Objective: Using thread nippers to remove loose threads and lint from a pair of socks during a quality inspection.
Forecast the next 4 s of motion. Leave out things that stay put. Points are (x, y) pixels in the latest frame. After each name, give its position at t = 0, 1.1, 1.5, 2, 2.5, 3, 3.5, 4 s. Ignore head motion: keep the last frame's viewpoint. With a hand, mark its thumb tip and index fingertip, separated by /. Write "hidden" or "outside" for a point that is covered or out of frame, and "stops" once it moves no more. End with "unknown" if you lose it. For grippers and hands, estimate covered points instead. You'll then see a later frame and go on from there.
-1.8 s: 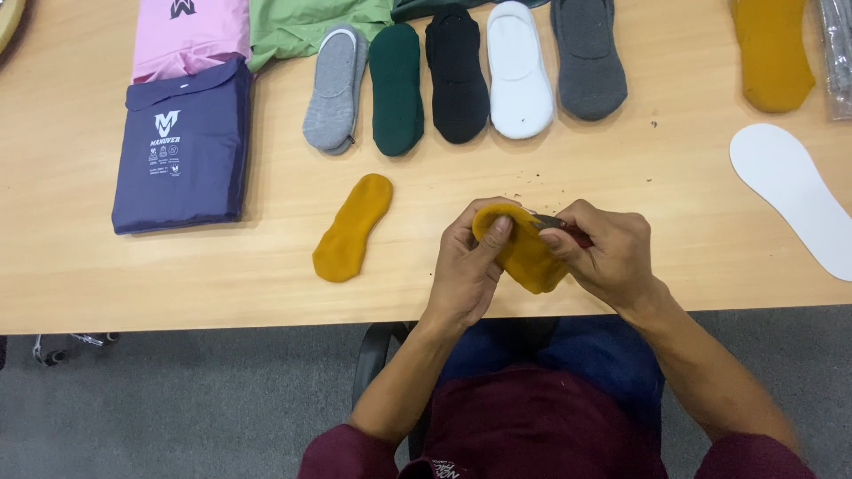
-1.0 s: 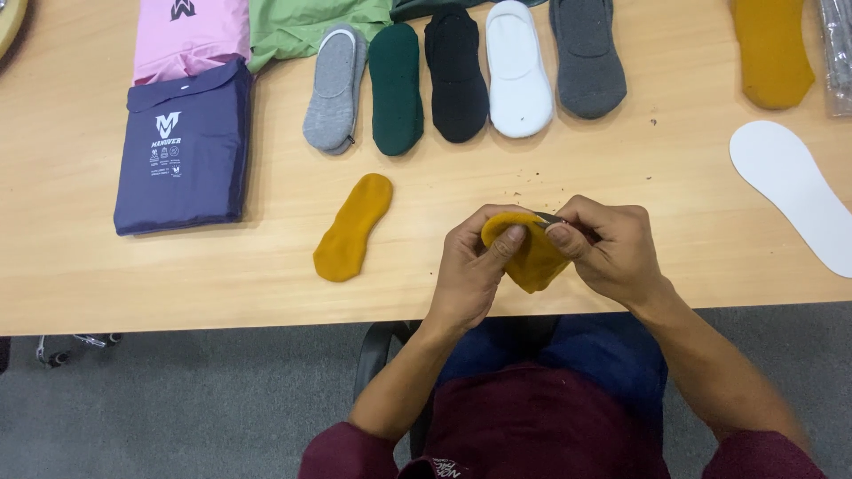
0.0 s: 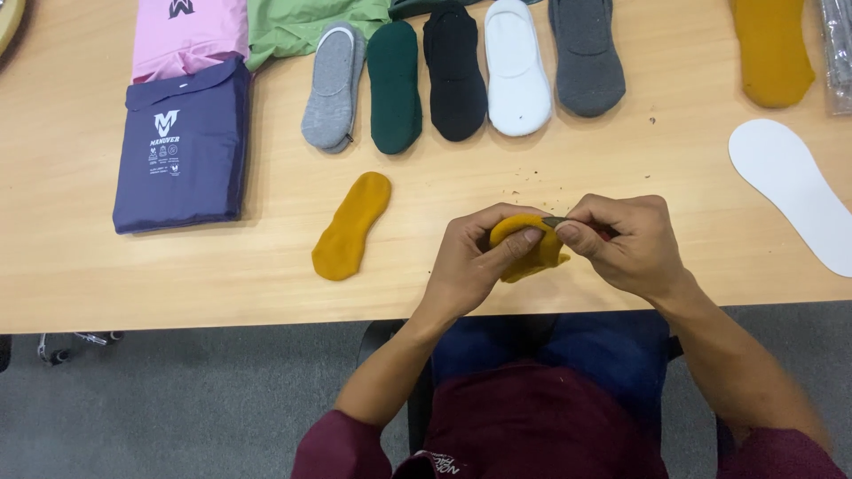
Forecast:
mustard yellow sock: (530, 249) (534, 251) (539, 237) (551, 215) (505, 219) (498, 222) (496, 228) (502, 232)
red-handled thread nippers: (564, 224) (583, 229) (615, 220) (635, 193) (603, 221) (595, 222) stops
left hand: (542, 231)/(549, 213) (555, 244)/(565, 224) (569, 252)/(556, 191) (595, 313)/(609, 238) (511, 222)/(495, 191) (540, 232)/(502, 186) (548, 239)/(510, 191) (554, 244)/(544, 212)
right hand: (557, 219)/(572, 241) (567, 220)/(576, 239) (570, 221)/(574, 209) (597, 195)/(606, 208) (570, 222)/(574, 231) (569, 222)/(575, 224) (578, 216)/(582, 235) (581, 234)/(578, 232)

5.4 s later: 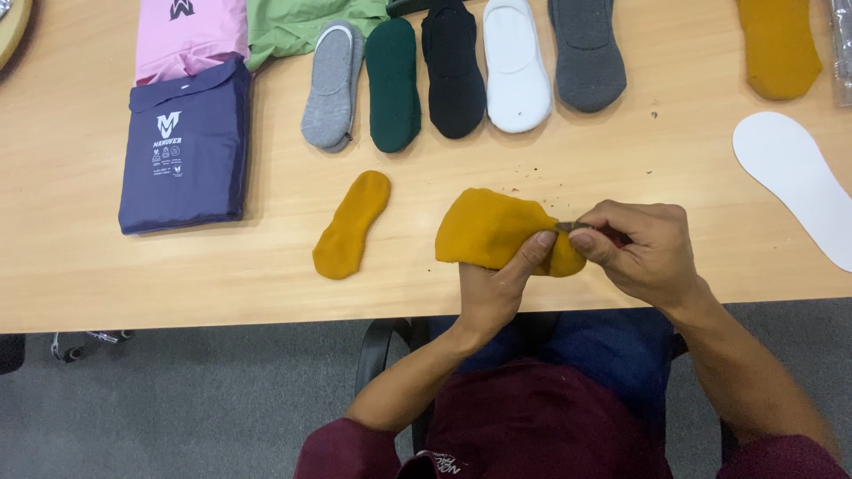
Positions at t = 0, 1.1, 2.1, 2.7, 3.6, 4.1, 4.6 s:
mustard yellow sock: (506, 233) (498, 223) (504, 228) (510, 230) (516, 234) (523, 230) (528, 234)
left hand: (557, 234)/(547, 225) (516, 219)/(504, 198) (528, 228)/(518, 213) (551, 231)/(535, 219) (561, 243)/(548, 226) (522, 219)/(520, 212) (522, 220)/(522, 212)

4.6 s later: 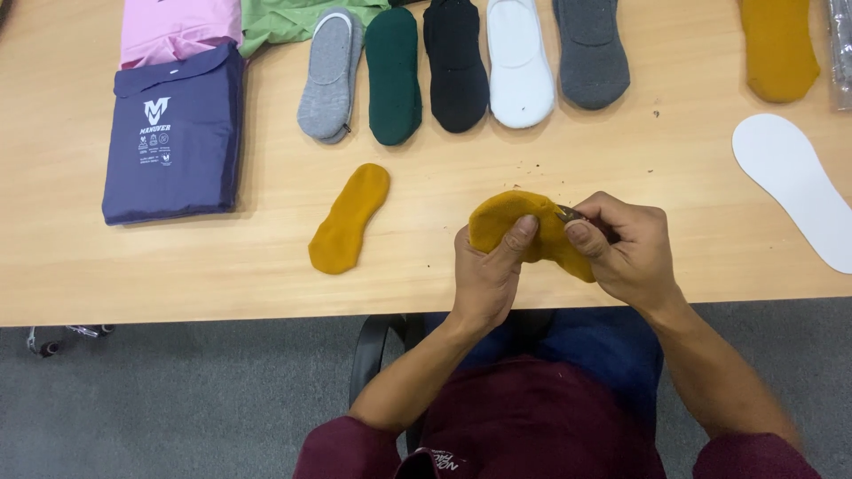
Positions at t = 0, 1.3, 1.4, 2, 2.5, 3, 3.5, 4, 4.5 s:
mustard yellow sock: (535, 230) (538, 236) (536, 236) (541, 247) (542, 253) (542, 258) (546, 262) (546, 264) (541, 270)
red-handled thread nippers: (583, 221) (594, 224) (596, 226) (595, 237) (598, 242) (599, 245) (606, 248) (602, 252) (592, 257)
left hand: (530, 216)/(529, 208) (554, 233)/(550, 224) (555, 235)/(550, 225) (559, 250)/(560, 239) (564, 263)/(566, 250) (559, 266)/(565, 254) (564, 270)/(573, 253) (563, 272)/(572, 258) (559, 280)/(566, 265)
right hand: (569, 219)/(571, 236) (575, 219)/(579, 238) (580, 217)/(583, 236) (582, 228)/(588, 251) (579, 238)/(593, 258) (581, 254)/(595, 261) (588, 263)/(599, 269) (594, 254)/(607, 275) (581, 261)/(599, 275)

